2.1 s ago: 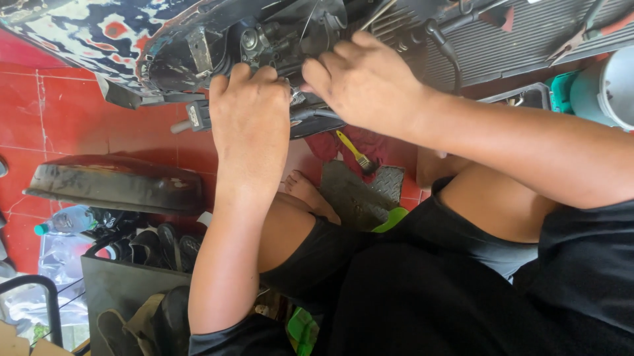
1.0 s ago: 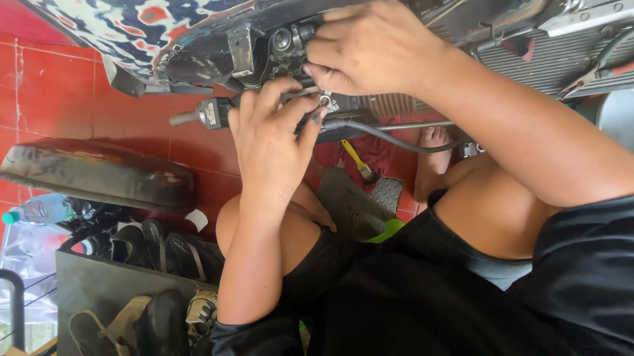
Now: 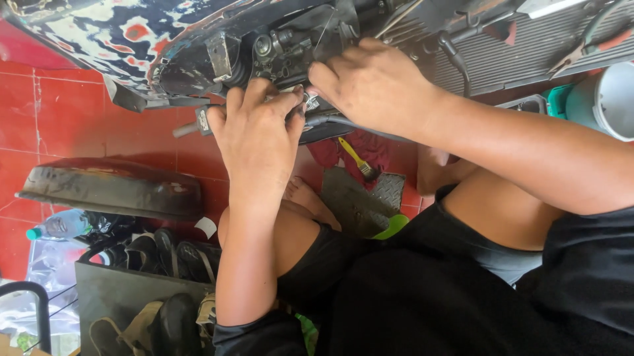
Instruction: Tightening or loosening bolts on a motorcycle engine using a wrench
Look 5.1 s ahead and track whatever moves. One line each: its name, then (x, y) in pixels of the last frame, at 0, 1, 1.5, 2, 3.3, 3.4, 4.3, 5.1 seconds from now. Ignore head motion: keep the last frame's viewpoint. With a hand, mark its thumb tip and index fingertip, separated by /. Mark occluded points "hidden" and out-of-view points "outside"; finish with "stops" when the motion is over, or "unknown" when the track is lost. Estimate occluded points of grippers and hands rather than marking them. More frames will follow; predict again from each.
left hand: (296, 115)/(297, 93) (299, 111)/(296, 94) (301, 108)/(296, 99) (297, 98)/(299, 97) (305, 105)/(304, 95) (307, 111)/(305, 98) stops
right hand: (314, 83)/(331, 74) (292, 59)/(309, 56) (300, 65)/(318, 59) (306, 65)/(325, 64) (301, 71)/(318, 63) (301, 71)/(316, 63) (333, 95)/(352, 95) (327, 95)/(338, 85)

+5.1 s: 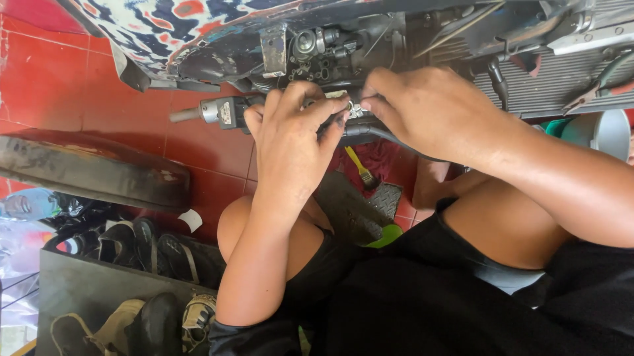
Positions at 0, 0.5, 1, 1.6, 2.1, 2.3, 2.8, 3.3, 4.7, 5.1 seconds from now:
small silver combination wrench: (359, 107) (361, 111) (369, 108) (355, 107) (369, 100) (370, 93) (370, 81) (366, 70) (359, 92) (362, 84)
left hand: (342, 120)/(347, 101) (344, 119)/(353, 102) (348, 121)/(348, 97) (342, 119)/(342, 101) (344, 117)/(340, 93) (342, 116)/(339, 93) (336, 114)/(340, 103) (344, 117)/(343, 104) (336, 104)/(338, 94) (337, 111)/(337, 98)
right hand: (372, 104)/(382, 95) (375, 109)/(382, 106) (390, 116)/(375, 98) (419, 147)/(364, 100) (390, 107)/(388, 89) (377, 101)/(389, 80) (368, 79)/(391, 60) (354, 70)/(375, 51) (381, 90)/(393, 88) (362, 68)/(382, 61)

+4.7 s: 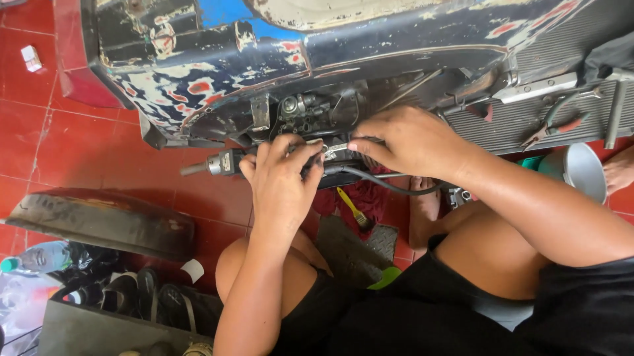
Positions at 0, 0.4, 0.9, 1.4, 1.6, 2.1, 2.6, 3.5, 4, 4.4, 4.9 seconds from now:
left hand: (321, 158)/(322, 150) (322, 163)/(320, 153) (324, 161)/(319, 160) (319, 172)/(319, 161) (320, 170)/(323, 159) stops
right hand: (354, 146)/(365, 144) (338, 131)/(355, 124) (327, 123)/(341, 117) (332, 133)/(351, 127) (344, 141)/(365, 145) (352, 151)/(367, 148) (354, 155)/(367, 153) (347, 158)/(357, 153) (348, 154)/(354, 149) (349, 155)/(351, 149) (330, 140)/(349, 136)

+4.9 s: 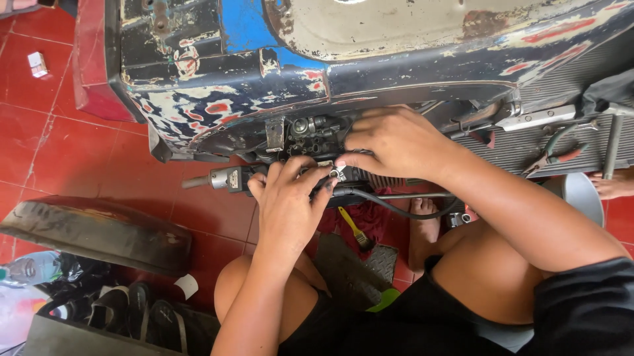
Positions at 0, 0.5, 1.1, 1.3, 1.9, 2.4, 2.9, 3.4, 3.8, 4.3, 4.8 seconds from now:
small silver combination wrench: (341, 167) (343, 154) (345, 152) (347, 154) (349, 180) (350, 175) (351, 176) (349, 166) (343, 160) (337, 153) (342, 167)
right hand: (339, 158)/(357, 153) (337, 157)/(344, 143) (336, 160)/(348, 142) (340, 163)/(353, 145) (366, 184)/(389, 197) (368, 179)/(382, 181) (365, 178)/(373, 176) (358, 164)/(368, 160) (343, 155)/(352, 149) (334, 152)/(342, 138) (343, 159)/(364, 153)

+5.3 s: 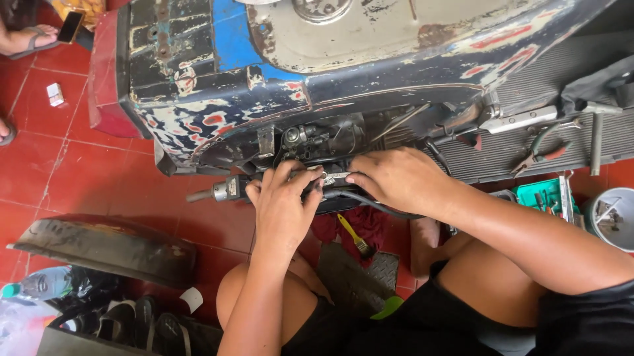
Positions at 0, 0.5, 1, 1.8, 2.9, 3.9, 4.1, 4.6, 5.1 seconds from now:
small silver combination wrench: (338, 176) (338, 178) (336, 177) (341, 175) (327, 159) (332, 170) stops
right hand: (355, 176)/(360, 174) (355, 181)/(356, 183) (350, 180)/(353, 180) (350, 180)/(353, 174) (331, 158)/(340, 147) (344, 171)/(352, 171) (348, 173)/(353, 174) (351, 180)/(354, 181) (346, 172)/(354, 174)

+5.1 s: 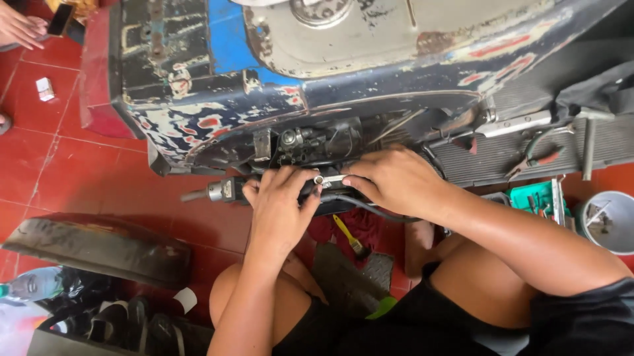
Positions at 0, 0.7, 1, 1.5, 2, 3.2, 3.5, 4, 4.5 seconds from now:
small silver combination wrench: (335, 179) (324, 165) (327, 165) (331, 178) (344, 180) (359, 150) (368, 159) (358, 170) (287, 224)
left hand: (319, 192)/(317, 179) (320, 190)/(313, 188) (319, 184)/(312, 185) (320, 186)/(315, 181) (318, 187)/(317, 175) (329, 188)/(324, 183) (319, 193)/(318, 188) (318, 184)/(317, 175) (248, 210)/(251, 208)
right hand: (349, 180)/(357, 181) (323, 161)/(332, 150) (322, 162)/(333, 151) (341, 171)/(355, 166) (359, 187)/(358, 181) (373, 156)/(377, 148) (385, 158)/(382, 155) (375, 172)/(368, 163) (315, 240)/(300, 239)

